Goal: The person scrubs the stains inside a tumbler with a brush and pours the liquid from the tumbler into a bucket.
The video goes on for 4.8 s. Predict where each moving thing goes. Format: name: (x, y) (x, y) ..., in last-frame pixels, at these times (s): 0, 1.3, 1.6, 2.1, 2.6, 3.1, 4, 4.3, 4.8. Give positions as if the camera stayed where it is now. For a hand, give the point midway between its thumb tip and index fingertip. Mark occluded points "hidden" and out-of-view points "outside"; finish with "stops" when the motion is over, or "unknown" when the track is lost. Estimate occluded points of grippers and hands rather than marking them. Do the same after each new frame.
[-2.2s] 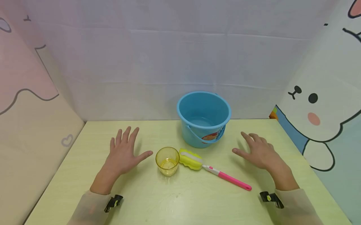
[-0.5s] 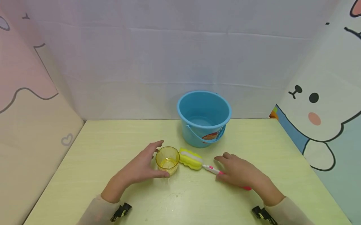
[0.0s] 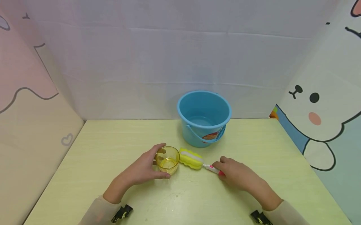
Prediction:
yellow transparent tumbler: (168, 161) (168, 161) (169, 161) (172, 161) (177, 162) (181, 163) stops
yellow sponge brush with pink handle: (214, 170) (223, 154) (227, 149) (227, 142) (218, 137) (211, 138) (197, 144) (193, 145) (189, 144)
left hand: (167, 160) (167, 160) (168, 160) (171, 161) (176, 162) (180, 162) stops
right hand: (216, 172) (232, 154) (237, 149) (236, 141) (225, 134) (216, 134) (201, 141) (196, 143) (192, 143)

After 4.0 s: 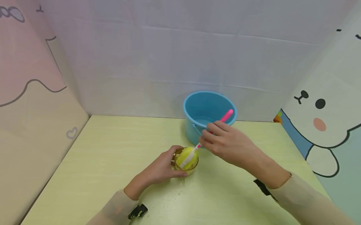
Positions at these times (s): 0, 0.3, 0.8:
yellow sponge brush with pink handle: (202, 143) (198, 145) (194, 143)
right hand: (206, 140) (201, 143) (197, 143)

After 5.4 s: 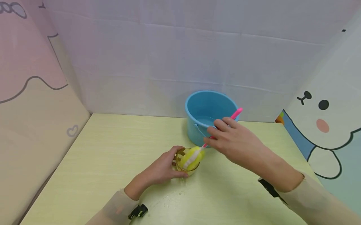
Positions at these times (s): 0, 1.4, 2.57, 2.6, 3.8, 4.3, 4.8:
yellow sponge brush with pink handle: (208, 142) (207, 139) (211, 143) (211, 143) (207, 139) (210, 136) (214, 136)
right hand: (211, 144) (209, 142) (213, 145) (213, 145) (209, 141) (212, 140) (217, 139)

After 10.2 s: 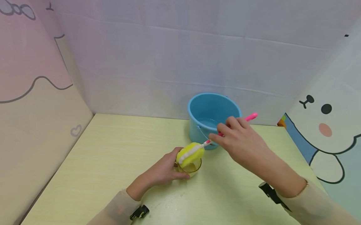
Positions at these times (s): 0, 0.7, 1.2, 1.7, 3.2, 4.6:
yellow sponge brush with pink handle: (212, 139) (218, 137) (225, 139) (231, 141) (254, 151) (244, 163)
right hand: (217, 142) (223, 140) (230, 141) (236, 141) (258, 153) (247, 164)

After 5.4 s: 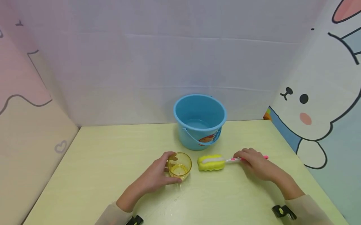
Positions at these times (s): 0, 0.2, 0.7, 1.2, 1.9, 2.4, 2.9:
right hand: (236, 162) (236, 163) (234, 161) (237, 146) (235, 118) (231, 108) (224, 103)

